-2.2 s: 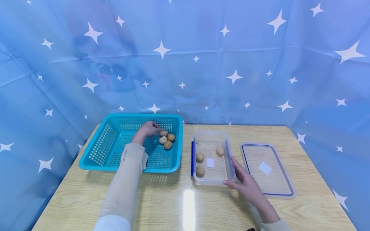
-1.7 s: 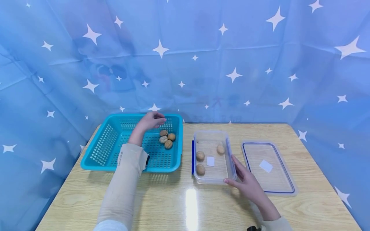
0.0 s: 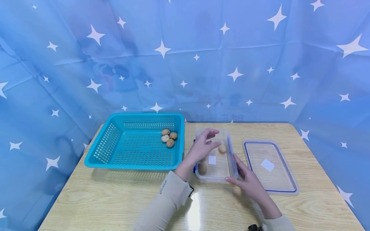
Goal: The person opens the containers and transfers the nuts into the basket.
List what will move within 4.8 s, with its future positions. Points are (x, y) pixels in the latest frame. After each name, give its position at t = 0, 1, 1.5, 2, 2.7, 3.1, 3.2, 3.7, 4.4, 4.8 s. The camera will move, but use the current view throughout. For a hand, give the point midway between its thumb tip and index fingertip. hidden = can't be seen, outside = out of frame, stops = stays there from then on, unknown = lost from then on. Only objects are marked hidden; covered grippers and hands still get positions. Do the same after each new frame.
light brown walnut: (223, 148) (223, 156) (226, 160) (226, 158) (223, 132) (197, 106) (189, 101) (155, 94) (152, 108) (157, 121)
left hand: (225, 136) (231, 157) (233, 162) (234, 157) (228, 130) (201, 106) (194, 101) (160, 94) (156, 109) (161, 121)

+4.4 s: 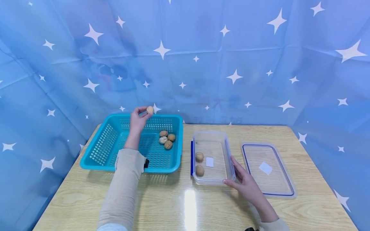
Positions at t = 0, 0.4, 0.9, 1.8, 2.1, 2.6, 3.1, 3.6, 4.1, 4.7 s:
light brown walnut: (150, 110) (155, 123) (158, 134) (150, 142) stops
left hand: (154, 110) (160, 122) (162, 133) (164, 128) (165, 124) (169, 118) (172, 113) (182, 116) (196, 130) (215, 150)

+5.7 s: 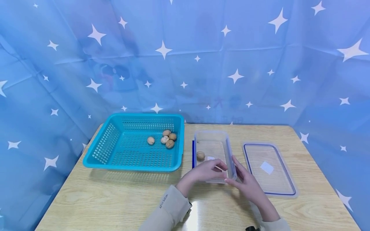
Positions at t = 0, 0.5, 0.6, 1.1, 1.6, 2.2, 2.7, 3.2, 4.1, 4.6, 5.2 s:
brown walnut: hidden hidden (227, 176) (227, 175) (227, 175) (227, 174) (227, 166) (220, 140) (171, 111) (160, 114) (160, 133)
left hand: (232, 173) (233, 176) (233, 176) (234, 176) (233, 175) (233, 174) (233, 165) (226, 139) (175, 111) (164, 114) (164, 133)

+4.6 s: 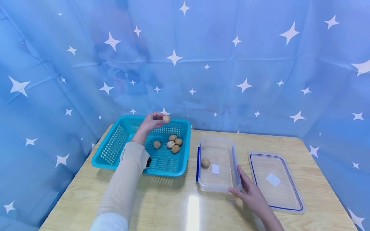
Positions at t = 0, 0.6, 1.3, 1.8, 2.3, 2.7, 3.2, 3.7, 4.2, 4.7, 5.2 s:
brown walnut: (166, 119) (166, 138) stops
brown walnut: (205, 163) (205, 163) (205, 163) (205, 163) (205, 163) (205, 163) (205, 163) (205, 163) (213, 166) (220, 169) (228, 172)
left hand: (171, 119) (169, 137) (168, 131) (175, 122) (184, 117) (190, 120) (201, 132) (210, 145) (223, 159) (229, 162) (235, 174)

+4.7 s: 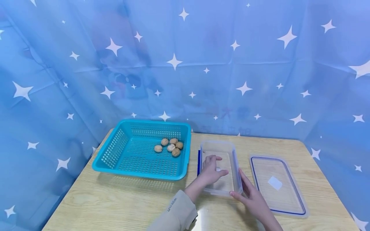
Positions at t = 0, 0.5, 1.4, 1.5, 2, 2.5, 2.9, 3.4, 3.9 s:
brown walnut: (222, 172) (229, 175) (230, 177) (230, 177) (231, 159) (197, 113) (168, 113) (159, 129) hidden
left hand: (230, 165) (236, 177) (237, 177) (237, 177) (237, 157) (202, 114) (173, 113) (163, 129) unknown

